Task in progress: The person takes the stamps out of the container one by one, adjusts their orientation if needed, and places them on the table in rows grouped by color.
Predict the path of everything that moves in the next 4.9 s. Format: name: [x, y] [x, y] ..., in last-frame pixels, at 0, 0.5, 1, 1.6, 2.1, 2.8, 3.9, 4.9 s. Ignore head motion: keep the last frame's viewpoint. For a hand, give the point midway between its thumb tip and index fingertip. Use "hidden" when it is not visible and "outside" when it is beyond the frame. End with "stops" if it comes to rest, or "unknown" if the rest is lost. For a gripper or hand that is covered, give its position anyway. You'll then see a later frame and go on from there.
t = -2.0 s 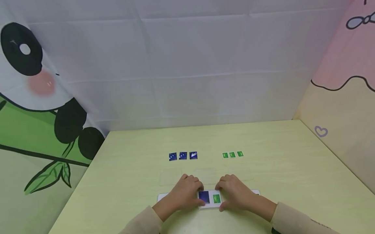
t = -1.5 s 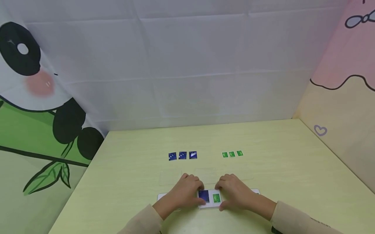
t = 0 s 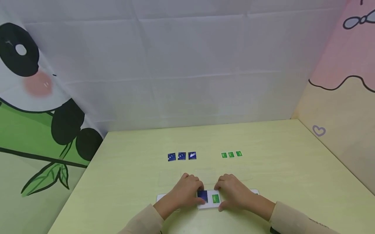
left hand: [199, 196] [198, 196] [198, 196] [198, 195] [198, 195] [198, 195] [195, 193] [194, 191]

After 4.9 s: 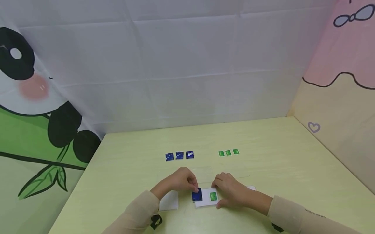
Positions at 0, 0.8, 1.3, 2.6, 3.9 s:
dark blue stamp: [197, 195] [194, 193] [191, 191] [182, 186] [169, 181]
left hand: [192, 190] [189, 188] [186, 186] [178, 181] [164, 175]

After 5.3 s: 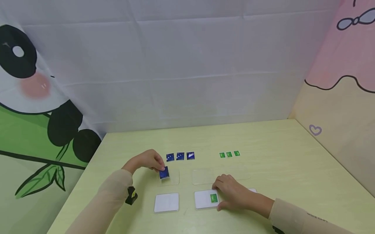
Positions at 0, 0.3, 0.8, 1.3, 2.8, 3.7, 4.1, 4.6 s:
dark blue stamp: [164, 172] [164, 171] [163, 168] [161, 167] [160, 163] [160, 158] stops
left hand: [159, 168] [159, 167] [159, 163] [157, 163] [157, 158] [158, 154] stops

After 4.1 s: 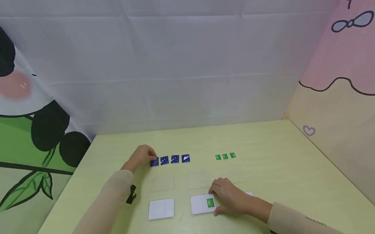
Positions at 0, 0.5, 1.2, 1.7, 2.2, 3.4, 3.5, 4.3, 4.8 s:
left hand: [151, 158] [150, 157] [151, 158] [155, 162] [164, 165] [186, 182] [187, 184] [192, 193] [194, 195]

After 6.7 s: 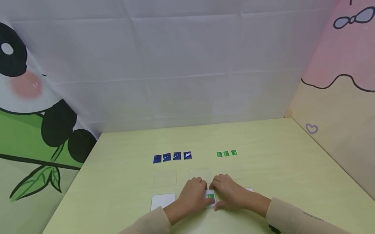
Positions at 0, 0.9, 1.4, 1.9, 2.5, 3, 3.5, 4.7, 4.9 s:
green stamp with white border: [211, 198] [210, 196] [207, 195] [206, 194] [205, 193] [204, 193] [204, 192] [202, 187] [202, 183]
left hand: [205, 196] [205, 195] [203, 194] [203, 193] [202, 192] [200, 191] [200, 189] [197, 181] [197, 179]

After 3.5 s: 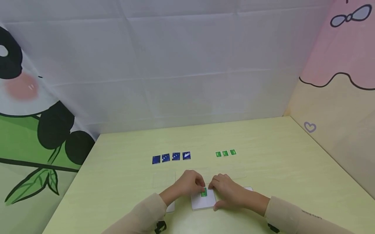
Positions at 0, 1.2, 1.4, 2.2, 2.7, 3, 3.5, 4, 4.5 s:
green stamp with white border: [203, 192] [201, 187] [201, 183] [202, 172] [203, 168] [204, 166] [206, 163] [206, 160] [207, 158]
left hand: [200, 189] [196, 182] [196, 179] [197, 168] [198, 164] [199, 162] [201, 159] [201, 157] [202, 155]

